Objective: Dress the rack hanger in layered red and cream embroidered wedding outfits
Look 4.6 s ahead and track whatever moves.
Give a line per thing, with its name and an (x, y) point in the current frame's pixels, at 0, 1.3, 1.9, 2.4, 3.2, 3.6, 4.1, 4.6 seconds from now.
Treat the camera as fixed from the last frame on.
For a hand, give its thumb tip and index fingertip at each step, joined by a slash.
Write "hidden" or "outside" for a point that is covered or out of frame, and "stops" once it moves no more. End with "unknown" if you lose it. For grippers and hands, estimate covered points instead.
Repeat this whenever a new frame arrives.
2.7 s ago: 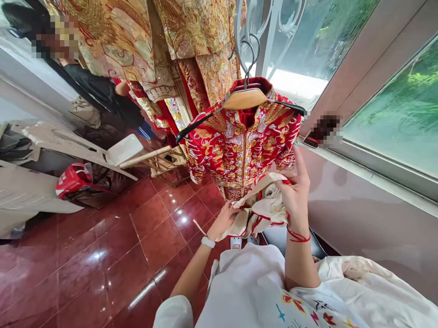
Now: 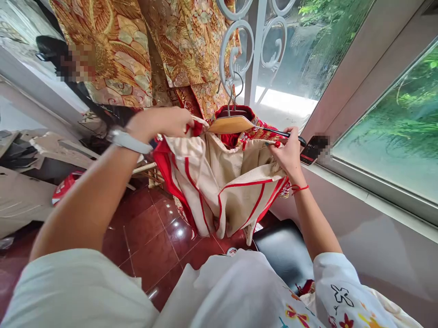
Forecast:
cream embroidered skirt with red trim: (224, 180) (242, 174) (242, 181) (224, 172) (226, 173) (218, 171) (222, 177) (231, 173)
right hand: (269, 144)/(280, 128) (308, 119)/(302, 115) (309, 127)/(300, 125) (256, 116)/(254, 113) (269, 138)/(257, 127) (267, 141)/(254, 130) (270, 132)/(265, 128) (236, 195)/(234, 187)

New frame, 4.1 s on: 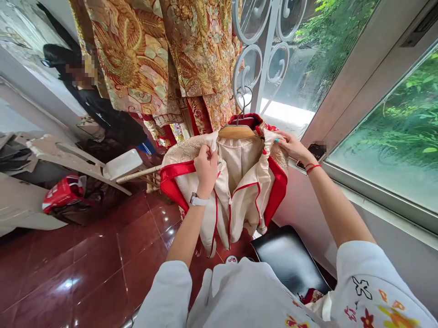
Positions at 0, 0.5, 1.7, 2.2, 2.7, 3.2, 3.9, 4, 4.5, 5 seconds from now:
cream embroidered skirt with red trim: (227, 182) (235, 178) (234, 180) (235, 179) (234, 180) (235, 182) (235, 186) stops
left hand: (212, 152)/(214, 155) (236, 202)/(233, 198) (231, 213)/(230, 215) (233, 217)/(232, 220) (230, 219)/(233, 224) (232, 209)/(232, 214) (230, 173)/(230, 180) (229, 178)/(230, 183) (221, 208)/(220, 204) (231, 195)/(238, 193)
right hand: (274, 140)/(268, 136) (239, 200)/(237, 192) (240, 215)/(237, 209) (240, 218)/(243, 216) (232, 222)/(234, 220) (235, 217)/(232, 219) (236, 223)/(234, 227) stops

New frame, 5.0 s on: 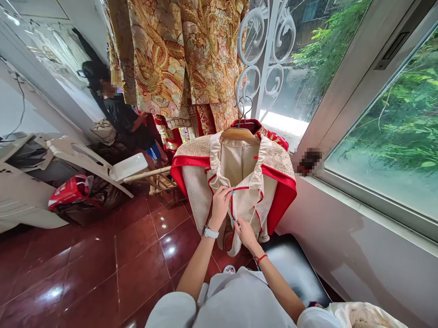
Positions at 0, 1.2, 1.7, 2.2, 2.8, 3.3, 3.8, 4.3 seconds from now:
left hand: (230, 191)/(237, 190) (226, 162)/(228, 161) unknown
right hand: (235, 222)/(234, 227) (246, 208)/(244, 209) (278, 168)/(280, 148) (288, 156)/(284, 143) (289, 153)/(285, 137) (293, 153)/(291, 141) (292, 165)/(294, 154) (297, 167)/(295, 166)

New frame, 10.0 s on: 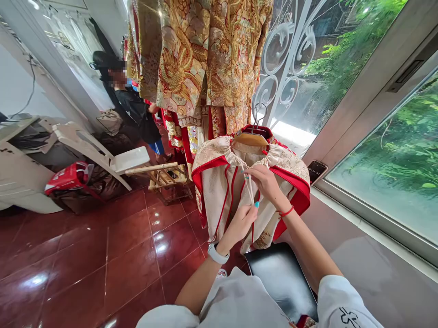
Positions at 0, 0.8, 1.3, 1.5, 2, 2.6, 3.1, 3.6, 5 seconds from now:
left hand: (260, 205)/(250, 220) (228, 180)/(235, 185) (251, 157)/(261, 162) (254, 160)/(262, 165) (169, 146)/(175, 139) (155, 178)/(153, 174) (229, 176)/(229, 168) (246, 160)/(237, 168) (249, 158)/(255, 157)
right hand: (248, 177)/(239, 177) (256, 176)/(247, 177) (259, 172)/(252, 174) (258, 174)/(253, 177) (267, 177)/(257, 176) (292, 161)/(294, 172) (259, 173)/(260, 172) (263, 160)/(270, 171) (253, 156)/(248, 160)

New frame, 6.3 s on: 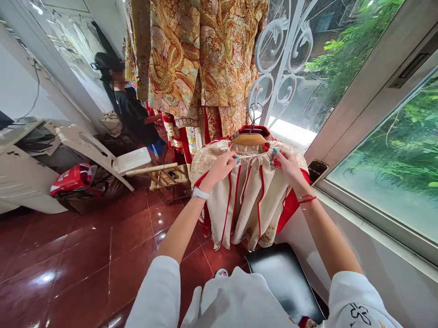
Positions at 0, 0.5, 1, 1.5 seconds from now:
left hand: (236, 159)/(237, 162) (236, 166)/(238, 167) (199, 153)/(202, 149) (196, 153)/(199, 153)
right hand: (275, 148)/(275, 158) (275, 166)/(276, 168) (292, 171)/(296, 151) (299, 163)/(295, 160)

